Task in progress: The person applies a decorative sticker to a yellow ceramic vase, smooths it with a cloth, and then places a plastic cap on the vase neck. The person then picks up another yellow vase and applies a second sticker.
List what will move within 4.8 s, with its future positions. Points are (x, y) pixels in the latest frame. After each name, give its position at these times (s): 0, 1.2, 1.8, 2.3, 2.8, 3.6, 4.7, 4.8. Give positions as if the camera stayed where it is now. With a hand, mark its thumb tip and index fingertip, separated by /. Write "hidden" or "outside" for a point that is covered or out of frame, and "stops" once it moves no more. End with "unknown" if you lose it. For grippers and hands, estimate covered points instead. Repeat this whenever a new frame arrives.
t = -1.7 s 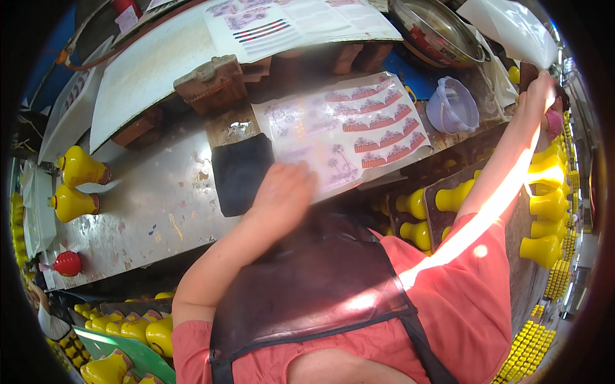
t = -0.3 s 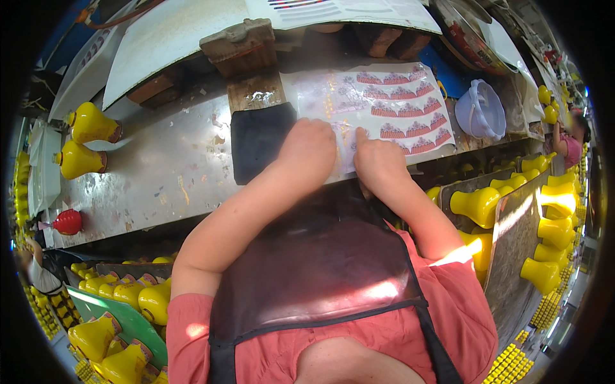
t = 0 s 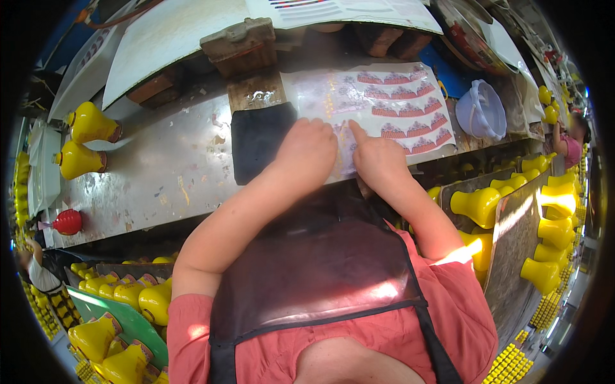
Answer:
brown squeegee: (365, 188) (366, 185) (372, 191) (376, 184) (385, 193) (553, 260) hidden hidden
left hand: (319, 156)/(324, 148) (321, 151)/(327, 141) (322, 151)/(326, 141) (327, 153)/(328, 141) (325, 164)/(328, 156) (324, 159)/(324, 144) (306, 129)/(310, 110) (323, 130)/(329, 111)
right hand: (362, 150)/(357, 125) (360, 147)/(348, 125) (369, 152)/(360, 129) (373, 145)/(363, 123) (373, 159)/(373, 135) (582, 241)/(579, 245) (576, 191)/(577, 198) (575, 188)/(578, 193)

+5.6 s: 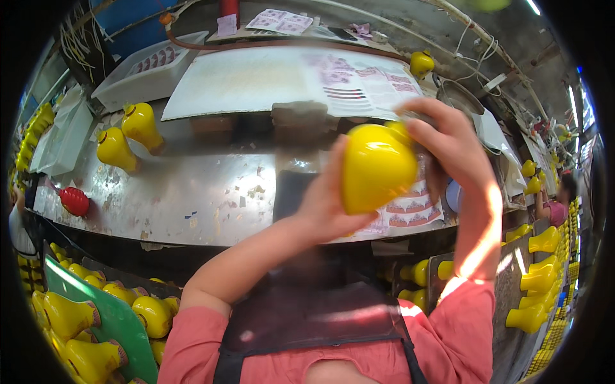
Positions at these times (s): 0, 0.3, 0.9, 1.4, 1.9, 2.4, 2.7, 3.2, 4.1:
yellow ceramic vase: (378, 168) (303, 157) (302, 154) (299, 150) stops
brown squeegee: (435, 180) (341, 191) (325, 214) (311, 234) (311, 234) (312, 230) (323, 232) (418, 252) (423, 252)
left hand: (373, 213)/(343, 136) (311, 177)/(277, 138) (302, 175)/(288, 148) (298, 167)/(287, 148) (300, 170)/(276, 142) (305, 170)/(281, 143) (304, 169)/(290, 148) (294, 176)/(277, 152) (334, 204)/(339, 178)
right hand: (417, 126)/(405, 119) (321, 146)/(328, 123) (311, 181)/(323, 149) (305, 196)/(312, 168) (303, 194)/(317, 165) (308, 198)/(320, 171) (319, 197)/(321, 179) (432, 228)/(431, 219) (433, 226)/(430, 237)

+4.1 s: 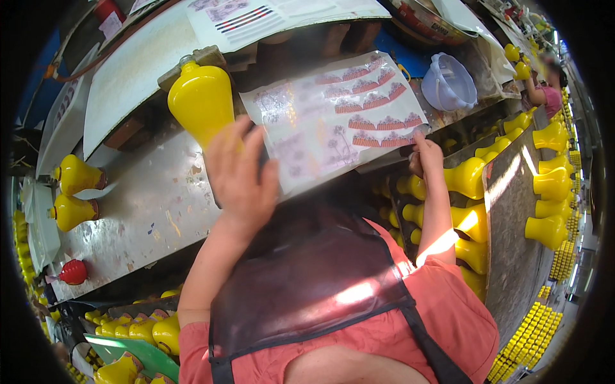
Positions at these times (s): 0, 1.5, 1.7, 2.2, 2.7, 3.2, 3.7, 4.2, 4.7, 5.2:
yellow ceramic vase: (205, 108) (205, 108) (205, 108) (205, 108) (205, 108) (205, 108) (205, 108) (217, 111) stops
red patterned decal strip: (389, 141) (390, 140) (390, 140) (388, 142) (385, 144) (399, 139) (400, 141) (381, 125) (311, 150) (283, 164)
brown squeegee: (414, 165) (389, 177) (389, 177) (409, 179) (412, 170) (418, 163) (423, 170) (408, 156) (372, 170) (350, 183)
left hand: (270, 159)/(258, 128) (362, 183)/(371, 150) (364, 189)/(374, 157) (359, 186)/(369, 156) (261, 162)/(258, 139) (252, 159)/(220, 125) (247, 155)/(201, 123) (237, 166)/(205, 144) (239, 168)/(214, 145) (239, 169)/(209, 147)
right hand: (418, 133)/(418, 146) (383, 146)/(368, 127) (384, 145)/(370, 122) (414, 140)/(413, 155) (409, 142)/(410, 151) (420, 135)/(421, 130) (424, 138)/(426, 130) (390, 114)/(386, 97) (332, 125)/(319, 105) (298, 141)/(280, 123)

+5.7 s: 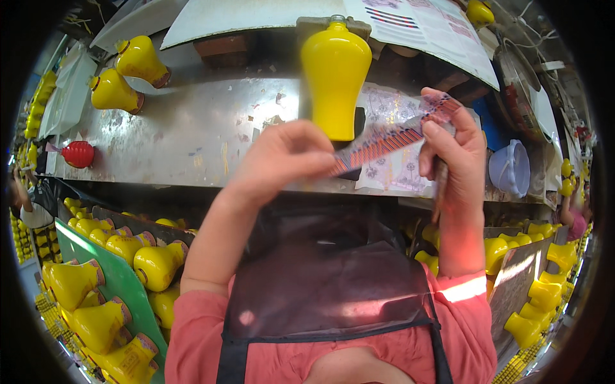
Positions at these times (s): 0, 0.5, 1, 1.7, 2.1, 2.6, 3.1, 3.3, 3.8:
red patterned decal strip: (384, 145) (335, 132) (336, 135) (333, 134) (338, 136) (341, 136) (337, 131) stops
brown squeegee: (439, 190) (373, 177) (367, 175) (364, 173) (366, 174) (368, 173) (370, 175) (365, 173) (363, 171)
left hand: (331, 160)/(329, 151) (293, 124)/(291, 114) (302, 112)/(299, 95) (323, 125)/(313, 93) (330, 130)/(317, 98) (332, 130)/(317, 95) (316, 122)/(310, 96) (321, 122)/(309, 93) (324, 123)/(310, 94)
right hand: (423, 124)/(419, 93) (367, 133)/(379, 111) (363, 135)/(377, 113) (342, 131)/(356, 91) (344, 134)/(359, 92) (346, 133)/(360, 96) (353, 126)/(360, 94) (345, 129)/(357, 97) (348, 126)/(359, 93)

